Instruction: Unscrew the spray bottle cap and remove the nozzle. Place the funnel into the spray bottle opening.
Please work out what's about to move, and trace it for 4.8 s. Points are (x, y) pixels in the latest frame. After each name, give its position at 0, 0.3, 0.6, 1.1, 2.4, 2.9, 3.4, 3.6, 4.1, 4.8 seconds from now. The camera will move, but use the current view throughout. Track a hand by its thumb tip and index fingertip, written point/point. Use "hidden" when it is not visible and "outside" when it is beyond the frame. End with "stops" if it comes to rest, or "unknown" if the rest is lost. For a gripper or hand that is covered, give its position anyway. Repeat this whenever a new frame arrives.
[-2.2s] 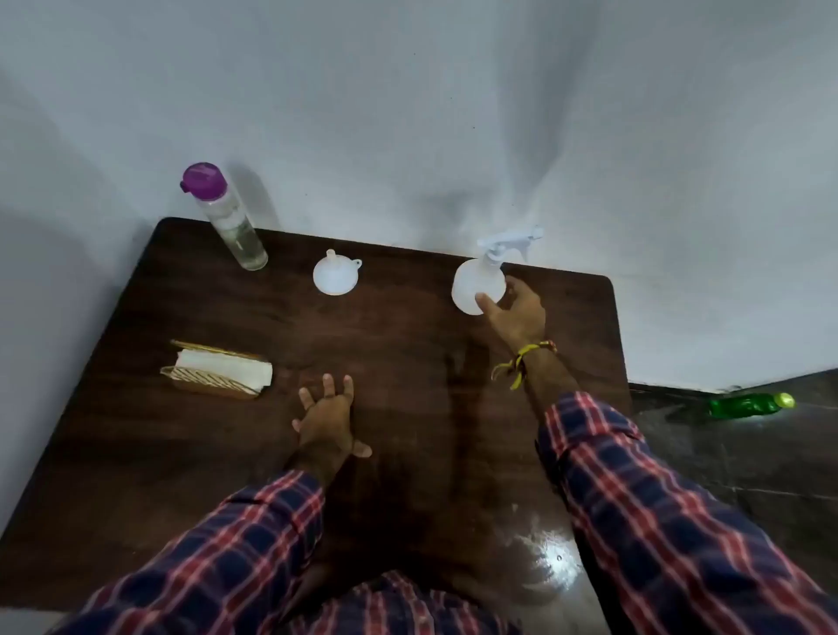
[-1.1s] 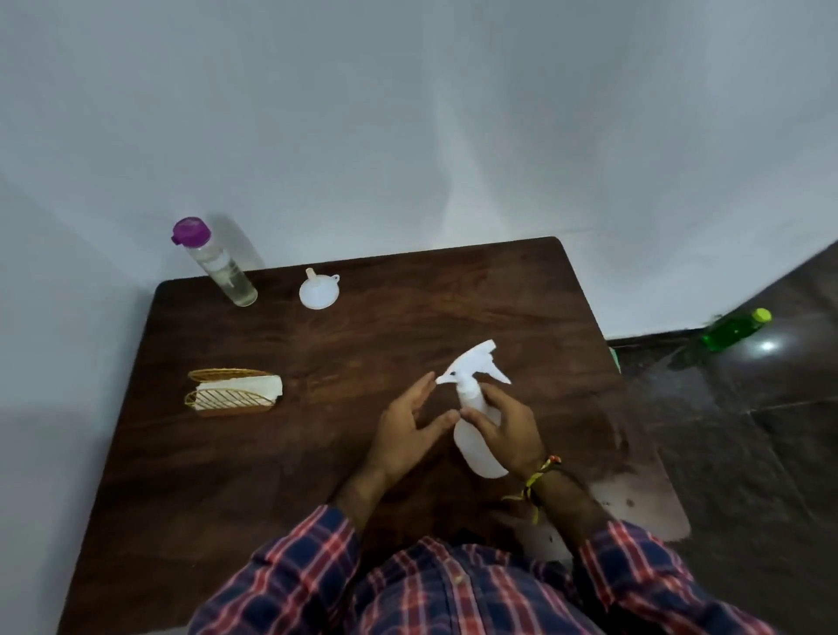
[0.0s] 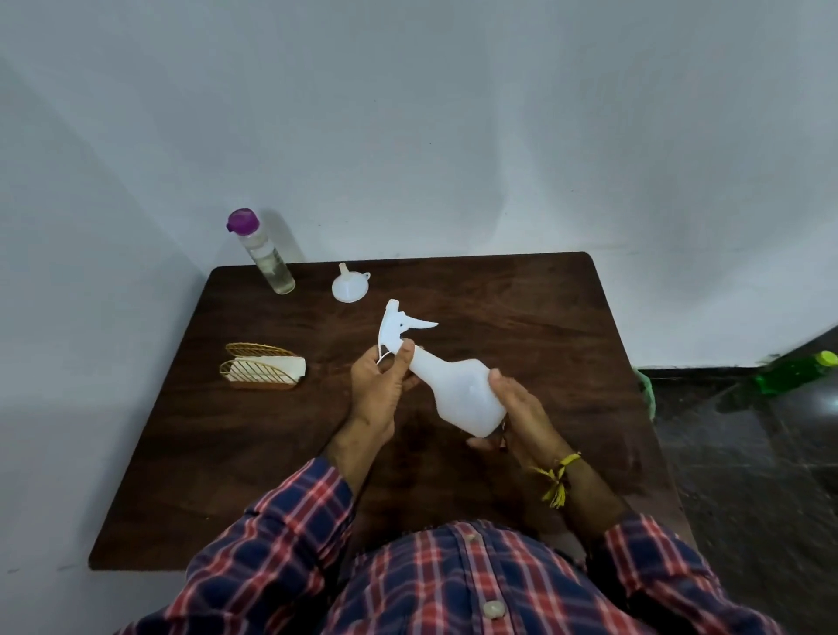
white plastic spray bottle body: (463, 394) (449, 400) (455, 408) (457, 409) (482, 396) (467, 387) stops
white trigger spray nozzle with tube: (395, 327) (375, 336) (384, 334) (406, 321) (310, 341) (338, 393) stops
left hand: (410, 346)/(408, 342) (391, 355)/(390, 351) (401, 357)/(399, 350) (418, 343)/(411, 336) (333, 346)/(307, 350) (333, 397)/(310, 389) (341, 413)/(305, 393) (322, 418)/(285, 408) (296, 439)/(258, 406) (292, 442)/(260, 408)
right hand: (485, 376)/(473, 379) (467, 389)/(462, 387) (468, 409)/(469, 395) (464, 409)/(466, 372) (461, 425)/(496, 372) (450, 415)/(487, 367) (453, 423)/(503, 417) (429, 436)/(452, 446) (386, 388)/(401, 383) (321, 291)/(345, 272)

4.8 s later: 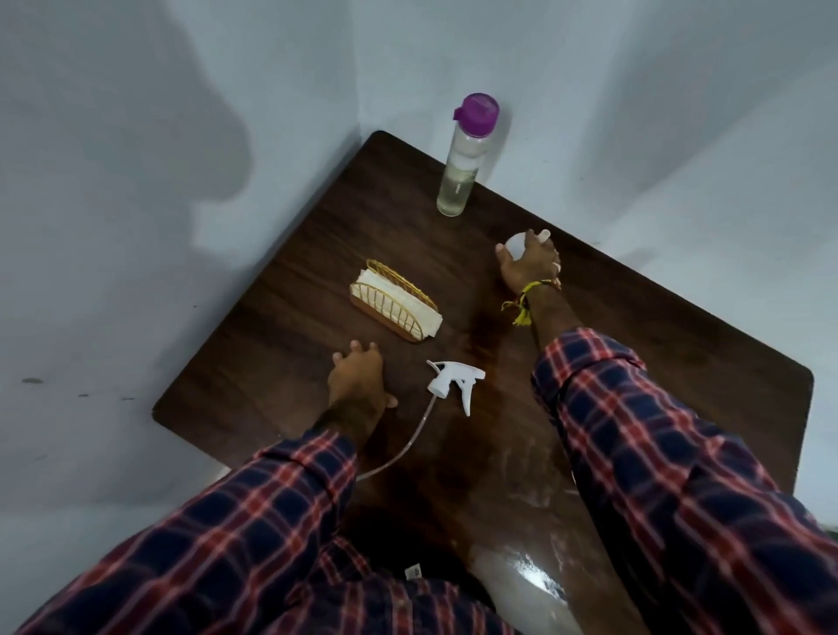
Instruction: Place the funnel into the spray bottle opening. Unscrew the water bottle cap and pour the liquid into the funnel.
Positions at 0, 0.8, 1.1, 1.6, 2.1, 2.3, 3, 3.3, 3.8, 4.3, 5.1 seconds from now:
white plastic spray bottle body: (625, 488) (625, 488) (625, 488) (632, 498) (655, 514) (637, 508) (621, 491) stops
white plastic funnel: (521, 245) (631, 422) (777, 489) (724, 498) (725, 509) (709, 500) (714, 520) stops
clear water bottle: (461, 172) (461, 172) (461, 172) (461, 172) (461, 172) (461, 172) (461, 172) (461, 172) (461, 172) (461, 172) (489, 189)
purple bottle cap: (477, 114) (477, 114) (477, 114) (477, 114) (477, 114) (477, 114) (477, 114) (477, 114) (477, 114) (477, 114) (516, 142)
left hand: (389, 403)/(367, 340) (491, 448)/(483, 395) (624, 524)/(621, 436) (642, 502)/(637, 462) (683, 533)/(668, 480) (676, 518)/(655, 473) (593, 469)/(594, 414) (494, 414)/(497, 393) (393, 390)/(360, 342) (417, 392)/(357, 331) (415, 391)/(354, 331)
right hand: (498, 246)/(532, 234) (667, 425)/(651, 417) (796, 504)/(798, 490) (758, 500)/(759, 484) (758, 507)/(747, 490) (742, 500)/(726, 484) (760, 496)/(779, 471) (679, 474)/(668, 465) (521, 412)/(529, 443) (481, 277)/(492, 275) (473, 180)/(508, 172)

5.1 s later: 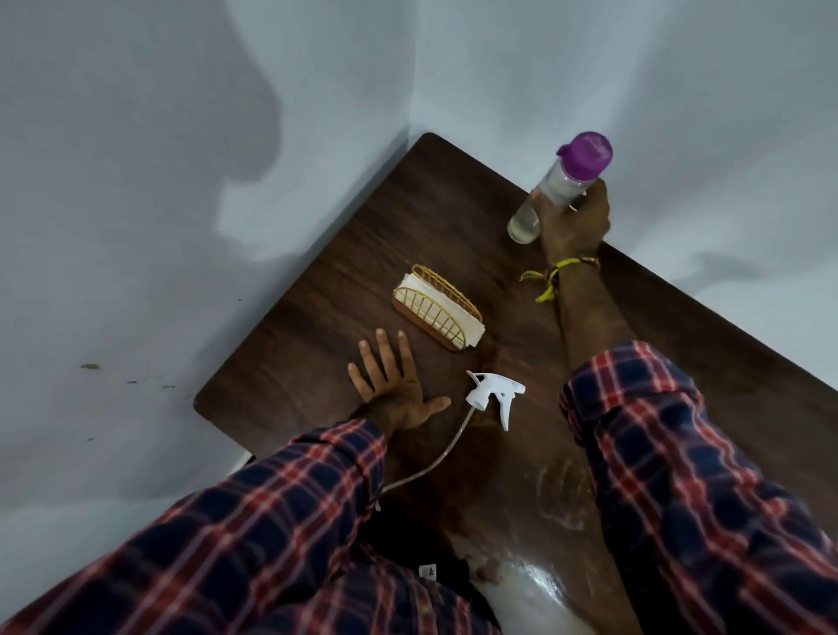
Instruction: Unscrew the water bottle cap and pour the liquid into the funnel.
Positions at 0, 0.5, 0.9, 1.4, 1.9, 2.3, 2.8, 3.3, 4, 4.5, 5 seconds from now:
clear water bottle: (547, 200) (576, 429) (569, 519) (569, 514) (569, 509) (569, 505) (576, 522) (573, 518) (575, 517) (614, 542) (664, 615)
purple bottle cap: (585, 154) (635, 421) (629, 555) (678, 593) (669, 582) (666, 587) (663, 594) (671, 600) (678, 609) (611, 520) (556, 505)
left hand: (453, 401)/(394, 334) (473, 391)/(442, 344) (639, 591)/(667, 528) (662, 591)/(677, 531) (686, 571)/(669, 515) (706, 522)/(611, 513) (662, 598)/(681, 538) (644, 616)/(713, 537) (632, 600)/(715, 575) (607, 537)/(611, 475) (549, 537)/(555, 462)
right hand: (535, 191)/(571, 184) (562, 436)/(611, 411) (578, 528)/(606, 499) (590, 540)/(621, 508) (562, 530)/(589, 491) (563, 515)/(598, 491) (566, 533)/(598, 495) (564, 536)/(600, 492) (568, 530)/(598, 493) (595, 565)/(639, 537) (643, 634)/(699, 618)

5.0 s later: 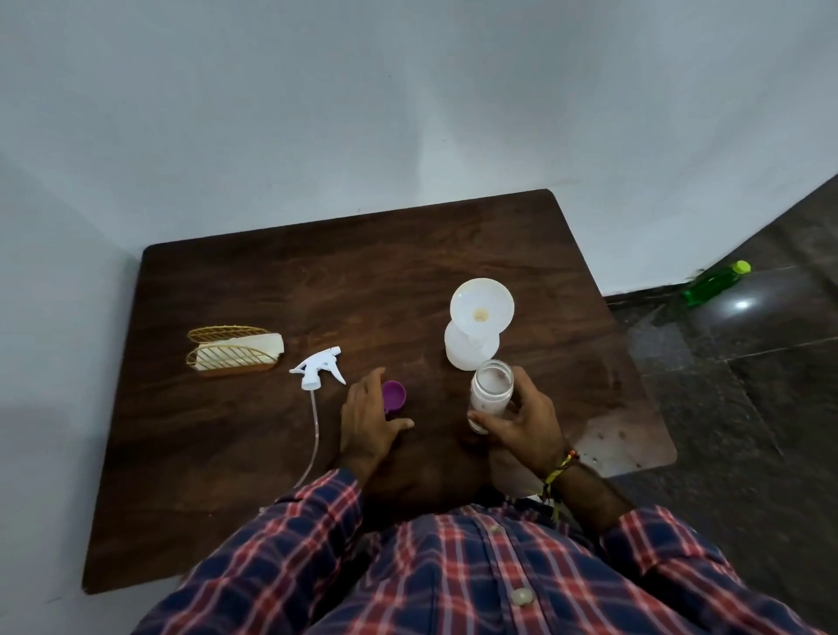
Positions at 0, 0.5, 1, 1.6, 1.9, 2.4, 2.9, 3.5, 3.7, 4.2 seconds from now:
clear water bottle: (490, 394) (557, 338) (563, 315) (584, 311) (587, 305) stops
left hand: (416, 420)/(384, 372) (519, 338)/(475, 269) (526, 338)/(494, 279) (527, 338)/(488, 276) (523, 331)/(489, 275) stops
right hand: (470, 414)/(488, 375) (534, 352)/(563, 312) (547, 332)/(560, 288) (562, 337)/(556, 281) (567, 332)/(551, 278) (566, 328)/(552, 277) (564, 325)/(552, 277) (563, 328)/(552, 279) (564, 329)/(553, 280) (572, 328)/(553, 279)

